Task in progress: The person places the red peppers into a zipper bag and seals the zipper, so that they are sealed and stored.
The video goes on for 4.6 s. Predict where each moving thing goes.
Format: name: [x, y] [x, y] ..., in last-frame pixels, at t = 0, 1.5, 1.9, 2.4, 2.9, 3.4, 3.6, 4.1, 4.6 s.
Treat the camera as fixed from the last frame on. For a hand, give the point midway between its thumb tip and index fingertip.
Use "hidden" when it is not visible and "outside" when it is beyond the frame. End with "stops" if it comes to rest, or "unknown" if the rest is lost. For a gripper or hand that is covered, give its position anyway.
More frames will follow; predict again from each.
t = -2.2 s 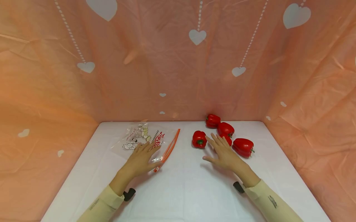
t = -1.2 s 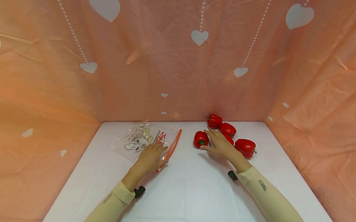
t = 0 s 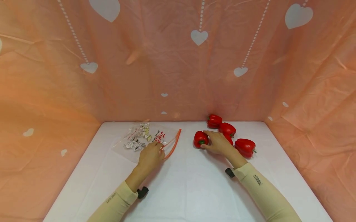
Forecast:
red bell pepper: [201, 139] [196, 144] [193, 146] [188, 147] [182, 145] [176, 143] [174, 142] [172, 142] [171, 142]
left hand: [161, 149] [157, 143] stops
right hand: [201, 140] [198, 144] [196, 146] [191, 147] [185, 145] [180, 143] [178, 143] [175, 143] [174, 142]

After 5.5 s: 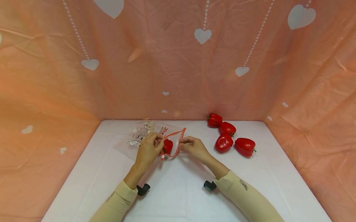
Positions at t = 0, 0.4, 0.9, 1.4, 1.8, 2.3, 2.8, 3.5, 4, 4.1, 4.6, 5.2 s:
right hand: [178, 144] [185, 144] [194, 142] [202, 142] [210, 140] [217, 140] [221, 139] [222, 140] [223, 141] [224, 141] [224, 141] [222, 144]

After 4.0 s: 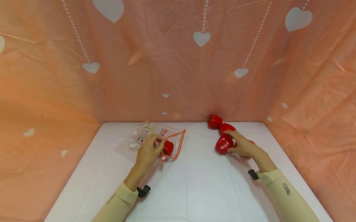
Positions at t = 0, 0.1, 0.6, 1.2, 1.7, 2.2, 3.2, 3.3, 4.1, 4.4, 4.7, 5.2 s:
red bell pepper: [224, 144] [224, 144] [224, 144] [220, 146] [215, 147] [202, 150] [184, 153] [183, 153] [181, 153] [179, 152] [177, 151] [173, 150]
right hand: [223, 142] [224, 142] [225, 142] [222, 145] [218, 147] [205, 150] [187, 154] [185, 154] [186, 153] [184, 153] [183, 151] [179, 151]

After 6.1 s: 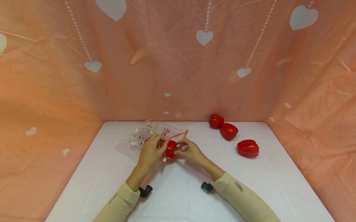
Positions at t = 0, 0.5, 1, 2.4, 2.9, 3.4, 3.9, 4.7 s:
right hand: [174, 149] [170, 149] [166, 149] [180, 152] [191, 152] [204, 151] [214, 148] [237, 140]

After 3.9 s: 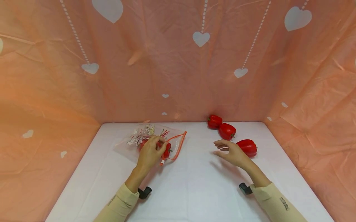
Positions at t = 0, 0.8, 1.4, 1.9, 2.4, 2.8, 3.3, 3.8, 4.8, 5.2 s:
red bell pepper: [246, 147] [246, 147] [246, 147] [246, 147] [246, 148] [246, 149] [245, 150] [239, 150] [214, 149] [206, 149]
right hand: [213, 149] [235, 140] [242, 141] [244, 144] [246, 146] [247, 147] [248, 150] [241, 149] [218, 149] [209, 150]

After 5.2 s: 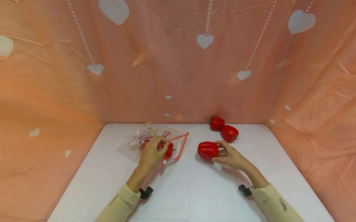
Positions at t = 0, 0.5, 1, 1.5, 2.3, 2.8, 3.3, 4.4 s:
red bell pepper: [208, 150] [197, 153] [190, 155] [185, 155] [181, 153] [179, 151] [178, 148] [175, 138]
right hand: [211, 152] [200, 155] [193, 156] [188, 157] [184, 156] [181, 152] [181, 150] [179, 141]

